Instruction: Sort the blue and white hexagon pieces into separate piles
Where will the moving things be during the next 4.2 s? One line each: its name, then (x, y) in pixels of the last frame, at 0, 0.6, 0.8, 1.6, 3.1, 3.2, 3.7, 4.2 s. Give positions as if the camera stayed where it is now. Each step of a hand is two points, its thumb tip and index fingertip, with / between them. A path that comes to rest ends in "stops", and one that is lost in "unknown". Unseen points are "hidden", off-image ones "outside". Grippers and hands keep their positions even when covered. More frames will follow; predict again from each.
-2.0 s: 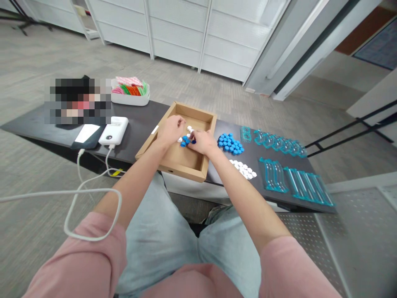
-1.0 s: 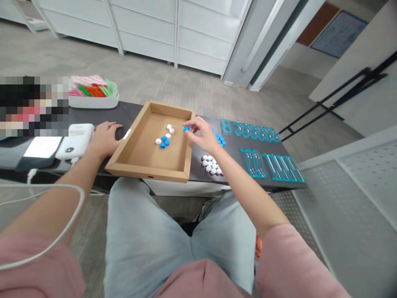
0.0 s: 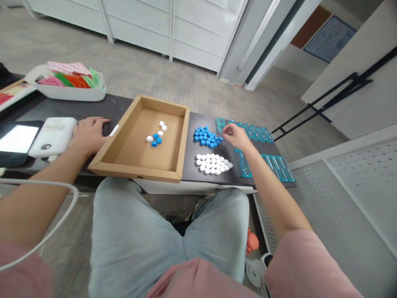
blue hexagon piece: (154, 144) (154, 144) (156, 146) (224, 140) hidden hidden hidden hidden
blue hexagon piece: (159, 141) (159, 141) (159, 141) (159, 141) (159, 141) (159, 141) (182, 127) (218, 141)
right hand: (223, 136)/(223, 133) (156, 145)/(154, 145) (158, 149)/(153, 150) (223, 147)/(220, 138) (183, 135)/(181, 127) (167, 138)/(165, 132) (184, 131)/(179, 126) (217, 148)/(214, 136)

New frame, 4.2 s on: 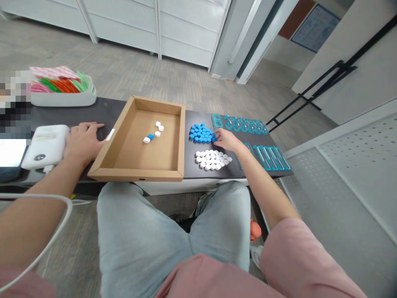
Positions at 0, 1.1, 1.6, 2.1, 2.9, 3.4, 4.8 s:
white hexagon piece: (158, 134) (157, 134) (205, 152) (196, 161) hidden hidden hidden
white hexagon piece: (146, 140) (146, 140) (146, 140) (146, 140) (148, 141) (230, 158) hidden
right hand: (214, 144)/(211, 133) (159, 135)/(156, 134) (205, 156)/(205, 153) (199, 163)/(195, 158) (148, 141)/(147, 140) (228, 158)/(233, 157) (195, 169)/(206, 150)

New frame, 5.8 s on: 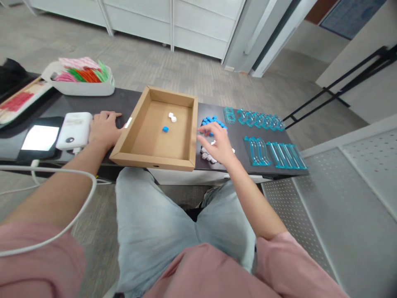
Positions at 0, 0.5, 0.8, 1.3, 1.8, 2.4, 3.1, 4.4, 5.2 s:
blue hexagon piece: (166, 129) (167, 127) (214, 116) (227, 129) (225, 129) hidden hidden hidden hidden
white hexagon piece: (174, 119) (174, 119) (174, 119) (174, 119) (174, 119) (174, 119) (174, 119) (174, 119) (218, 120)
right hand: (197, 137)/(196, 132) (168, 129)/(164, 127) (212, 121)/(210, 115) (229, 134)/(226, 129) (224, 138)/(222, 124) (210, 136)/(220, 119) (207, 141)/(217, 116) (205, 119)/(207, 109) (216, 120)/(216, 123)

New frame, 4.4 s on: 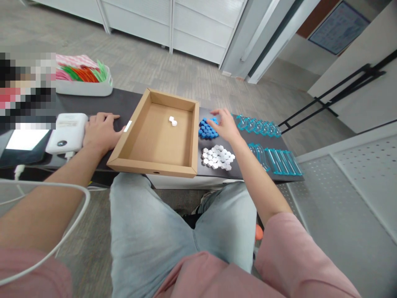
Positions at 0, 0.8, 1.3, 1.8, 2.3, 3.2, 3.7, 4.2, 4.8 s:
white hexagon piece: (174, 123) (220, 126) (232, 166) (232, 166) hidden hidden hidden hidden hidden
white hexagon piece: (171, 119) (171, 119) (171, 119) (171, 119) (169, 121) (237, 163) stops
right hand: (206, 123)/(208, 114) (219, 126)/(218, 128) (232, 165)/(236, 167) (237, 164)/(237, 164) (168, 124)/(165, 118) (239, 166)/(239, 161) unknown

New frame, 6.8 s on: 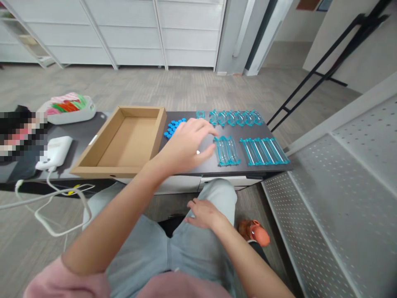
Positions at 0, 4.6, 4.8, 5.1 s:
left hand: (210, 146)/(218, 138) (192, 217)/(192, 234) (193, 216)/(200, 236) (195, 215)/(202, 231)
right hand: (185, 222)/(186, 212) (162, 272)/(166, 266) (187, 190)/(183, 191) (222, 162)/(226, 153)

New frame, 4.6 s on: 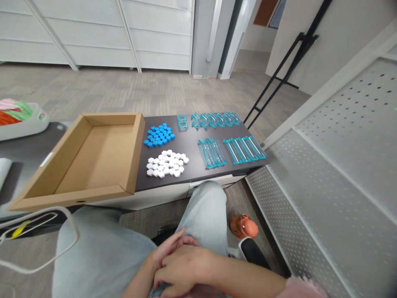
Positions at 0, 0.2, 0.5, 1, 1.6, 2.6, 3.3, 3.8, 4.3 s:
curved translucent teal track pieces: (212, 153) (212, 153) (212, 151) (213, 144) (218, 144) (209, 151) stops
left hand: (185, 228)/(187, 245) (186, 225)/(195, 245) (187, 224)/(197, 240) (187, 226)/(196, 239) (184, 224)/(194, 240) (183, 224)/(193, 240) (183, 224)/(192, 238) (181, 226)/(188, 239) (178, 237)/(181, 253)
right hand: outside/(162, 291) (177, 200)/(172, 202) (209, 165)/(212, 155) (220, 158)/(220, 157) (222, 163)/(223, 162) (206, 167)/(208, 160) (200, 173)/(198, 168) (161, 220)/(168, 223) (164, 248)/(165, 238)

